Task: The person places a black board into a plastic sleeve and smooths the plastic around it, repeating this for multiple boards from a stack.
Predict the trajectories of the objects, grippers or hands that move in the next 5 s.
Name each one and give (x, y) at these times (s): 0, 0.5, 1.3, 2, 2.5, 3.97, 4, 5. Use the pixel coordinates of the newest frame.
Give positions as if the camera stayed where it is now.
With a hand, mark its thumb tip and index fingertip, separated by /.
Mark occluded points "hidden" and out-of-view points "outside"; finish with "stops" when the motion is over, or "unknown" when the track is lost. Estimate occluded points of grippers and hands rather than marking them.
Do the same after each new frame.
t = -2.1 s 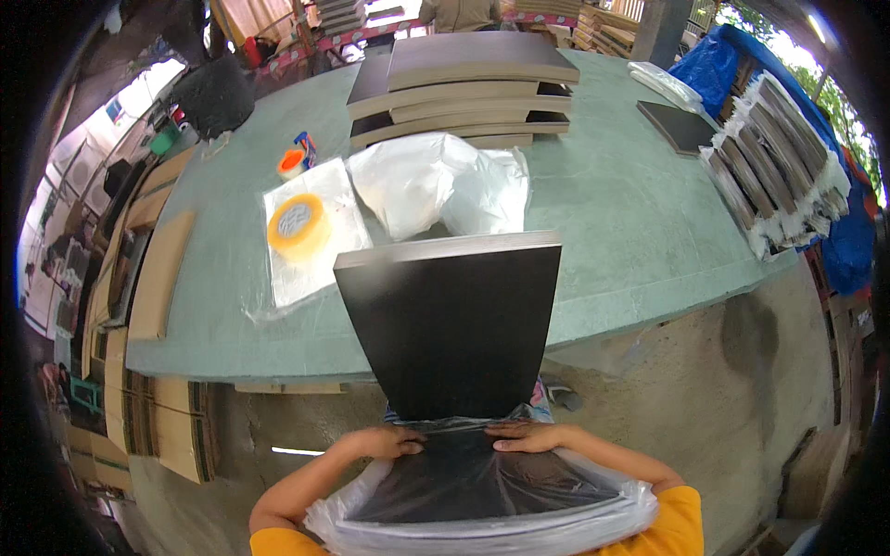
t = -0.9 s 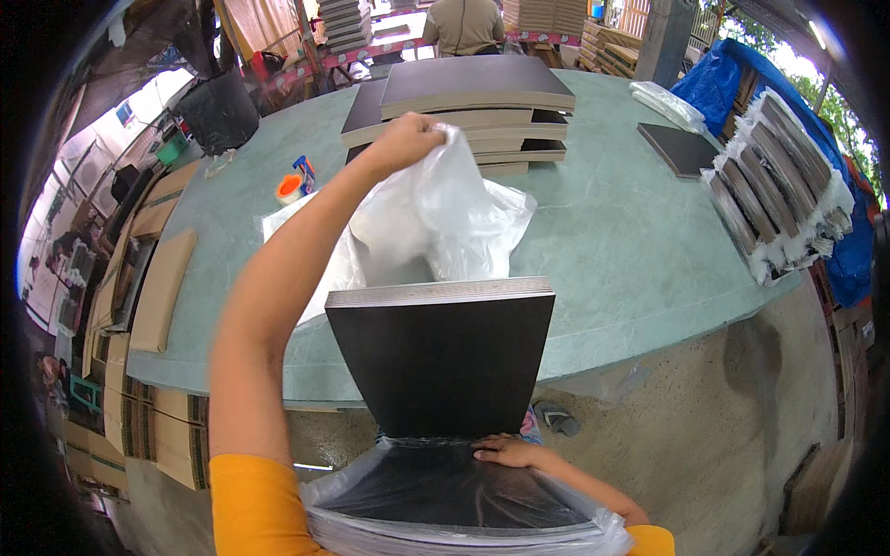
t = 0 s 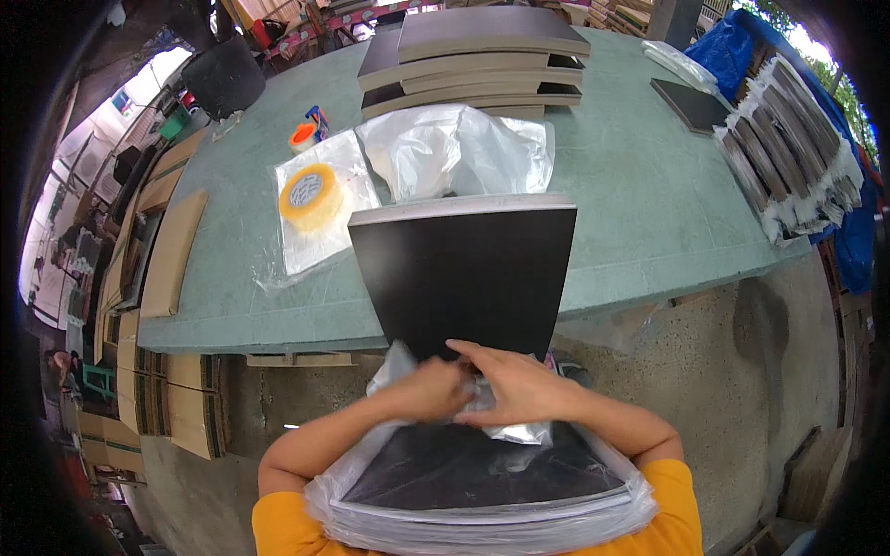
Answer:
black and white board: (464, 289) (464, 289) (464, 289) (464, 289) (464, 289) (464, 289) (464, 289) (439, 323)
bunch of clear plastic sleeves: (466, 403) (477, 319) (436, 320) (346, 367) (344, 387) (371, 273) (367, 270) (342, 369)
clear plastic sleeve: hidden hidden hidden (491, 331) (475, 297) (429, 390) (433, 388) (439, 286)
left hand: (468, 391)/(469, 376) (393, 278)/(401, 296) (508, 343)/(502, 307) (261, 323)/(252, 307) (276, 346)/(275, 340) (367, 345)/(368, 336) (368, 342)/(370, 333) (329, 296)/(348, 248)
right hand: (473, 393)/(472, 370) (595, 297)/(539, 287) (501, 323)/(497, 316) (570, 302)/(556, 290) (642, 278)/(632, 294) (559, 406)/(570, 393) (563, 406)/(574, 395) (607, 279)/(583, 237)

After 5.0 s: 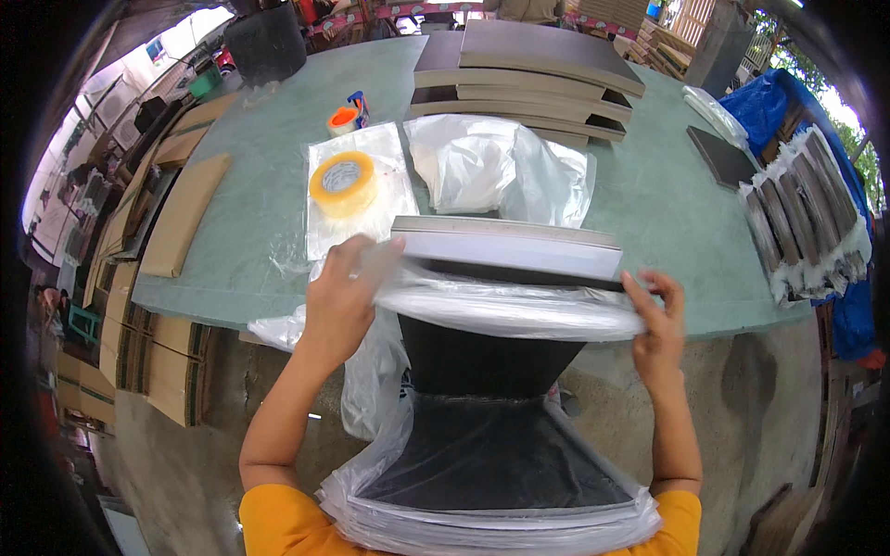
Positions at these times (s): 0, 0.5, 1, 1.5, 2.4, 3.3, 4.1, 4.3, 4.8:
black and white board: (489, 341) (497, 408) (489, 483) (493, 463) stops
bunch of clear plastic sleeves: (364, 368) (356, 372) (382, 398) (459, 371) (505, 345) (439, 366) (431, 366) (416, 410) (354, 356)
clear plastic sleeve: (501, 306) (497, 408) (489, 483) (493, 463) stops
clear plastic sleeve: hidden hidden hidden hidden hidden hidden (559, 352) (550, 378) (489, 371)
left hand: (364, 291)/(397, 246) (408, 397)/(413, 391) (472, 465)/(484, 459) (406, 235)/(418, 250) (469, 315)/(457, 306) (489, 363)/(483, 350) (499, 354)/(504, 348) (436, 426)/(451, 417) (415, 410)/(405, 397)
right hand: (637, 319)/(625, 276) (549, 408)/(548, 407) (516, 484)/(486, 458) (522, 395)/(513, 383) (568, 363)/(568, 364) (514, 332)/(512, 347) (565, 366)/(539, 351) (589, 427)/(528, 440) (578, 383)/(573, 371)

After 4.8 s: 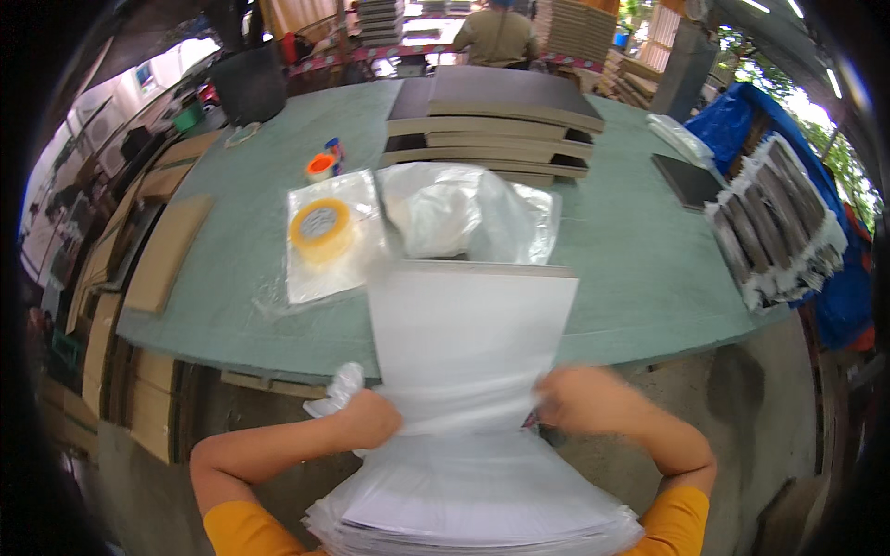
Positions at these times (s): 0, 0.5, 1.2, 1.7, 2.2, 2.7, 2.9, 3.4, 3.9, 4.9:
black and white board: (467, 347) (458, 363) (478, 478) stops
bunch of clear plastic sleeves: (338, 392) (334, 390) (327, 452) (361, 424) (457, 379) (474, 378) (472, 368) (440, 393) (467, 430) (450, 436)
clear plastic sleeve: (466, 403) (462, 312) (478, 478) (471, 488) stops
clear plastic sleeve: hidden hidden hidden hidden hidden hidden hidden (535, 364) (500, 339) (502, 391)
left hand: (398, 442)/(387, 430) (348, 317)/(384, 263) (400, 428)/(398, 424) (429, 447)/(430, 444) (472, 362)/(468, 305) (444, 355)/(441, 314) (433, 332)/(439, 301) (390, 363)/(392, 356) (502, 392)/(491, 391) (465, 353)/(473, 370)
right hand: (552, 410)/(547, 400) (603, 321)/(577, 276) (539, 431)/(538, 428) (495, 463)/(492, 448) (482, 391)/(476, 346) (517, 395)/(519, 393) (531, 395)/(538, 387) (600, 328)/(586, 330) (523, 358)/(505, 368) (500, 449)/(476, 431)

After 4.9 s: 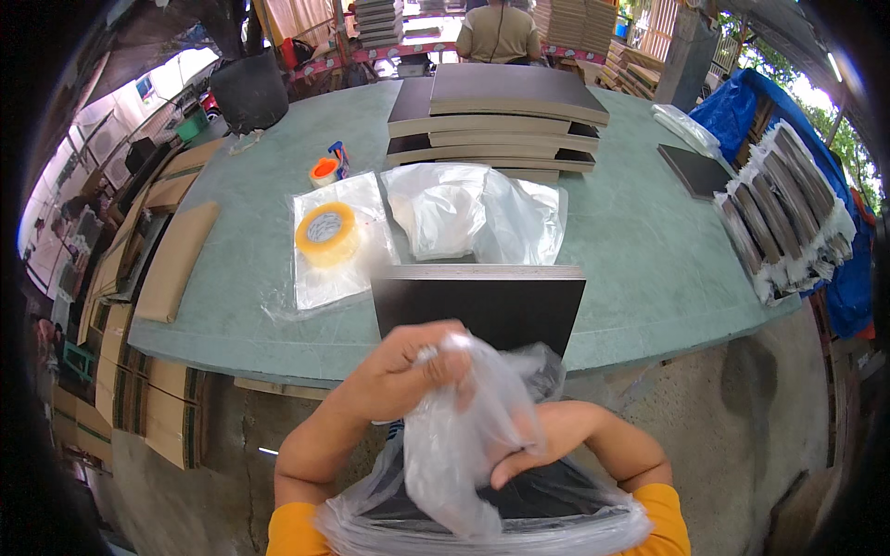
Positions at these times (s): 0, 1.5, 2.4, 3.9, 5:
black and white board: (476, 327) (476, 363) (493, 401) (480, 496) (480, 496)
bunch of clear plastic sleeves: (452, 445) (366, 386) (331, 434) (467, 406) (405, 385)
clear plastic sleeve: (508, 396) (480, 323) (493, 401) (480, 496) (480, 496)
left hand: (465, 362)/(475, 378) (353, 322)/(383, 267) (401, 443)/(406, 440) (484, 395)/(494, 350) (484, 380)/(472, 377)
right hand: (507, 454)/(484, 435) (605, 316)/(581, 271) (543, 440)/(539, 433) (508, 393)/(505, 383) (537, 372)/(526, 370)

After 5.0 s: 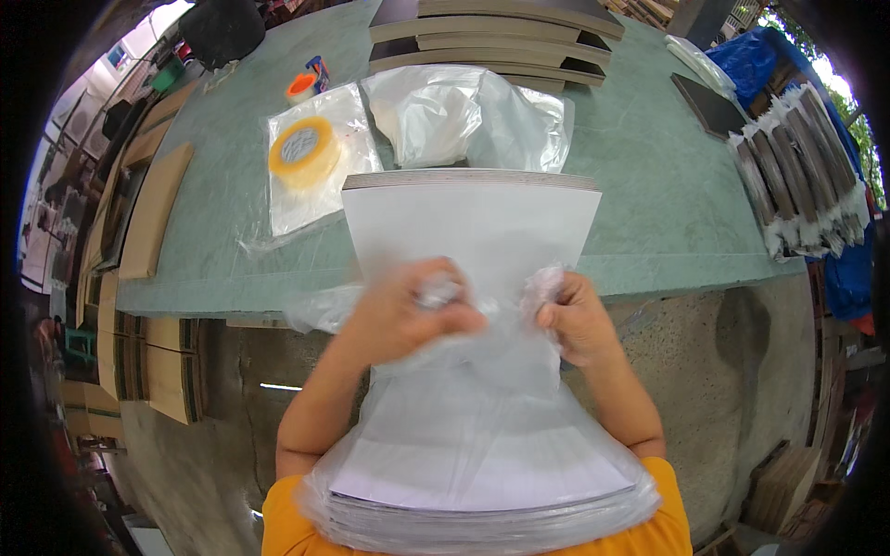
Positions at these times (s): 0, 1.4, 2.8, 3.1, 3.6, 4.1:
black and white board: (470, 261) (470, 261) (480, 431) (468, 424) (477, 434) (477, 434)
bunch of clear plastic sleeves: (382, 320) (355, 308) (324, 387) (358, 367) (433, 291) (460, 319)
clear plastic sleeve: (501, 320) (505, 337) (481, 431) (470, 425) (477, 434) (477, 434)
left hand: (477, 311)/(462, 307) (408, 404)/(419, 393) (390, 366)/(383, 362) (439, 488)/(463, 497) (498, 319)/(508, 240) (462, 302)/(456, 244)
right hand: (541, 301)/(527, 298) (558, 339)/(539, 311) (552, 347)/(547, 343) (558, 502)/(489, 484) (480, 322)/(474, 312) (520, 320)/(509, 277)

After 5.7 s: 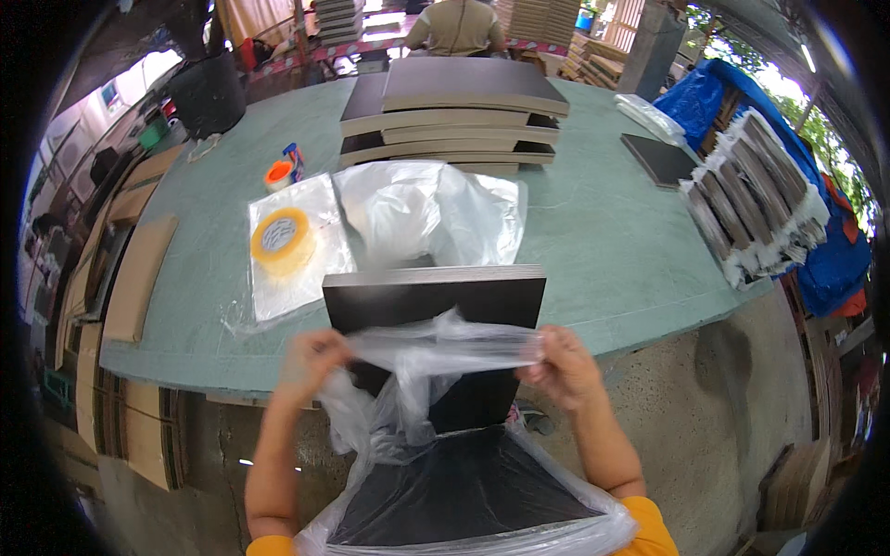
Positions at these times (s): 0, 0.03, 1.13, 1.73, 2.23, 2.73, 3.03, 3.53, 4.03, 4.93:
black and white board: (438, 350) (438, 350) (438, 350) (438, 350) (430, 366) (442, 429) (458, 403) (450, 429) (463, 512) (458, 506)
bunch of clear plastic sleeves: (382, 410) (379, 406) (357, 405) (300, 380) (322, 405) (310, 430) (310, 445) (340, 460) (304, 426) (421, 431)
clear plastic sleeve: (445, 347) (435, 343) (473, 403) (444, 400) (403, 328) (431, 422) (456, 403) (447, 428) (461, 511) (458, 506)
left hand: (344, 353)/(345, 355) (316, 341)/(316, 343) (431, 478)/(424, 458) (373, 437)/(363, 429) (299, 308)/(310, 260) (315, 419)/(340, 388) (373, 445)/(376, 439) (355, 423)/(356, 411) (424, 460)/(430, 452) (415, 406)/(419, 398)
right hand: (534, 339)/(528, 354) (543, 338)/(535, 353) (530, 389)/(521, 370) (540, 420)/(531, 401) (564, 315)/(541, 262) (589, 404)/(562, 379) (522, 465)/(508, 456) (548, 398)/(541, 395) (481, 467)/(472, 449) (434, 431)/(427, 423)

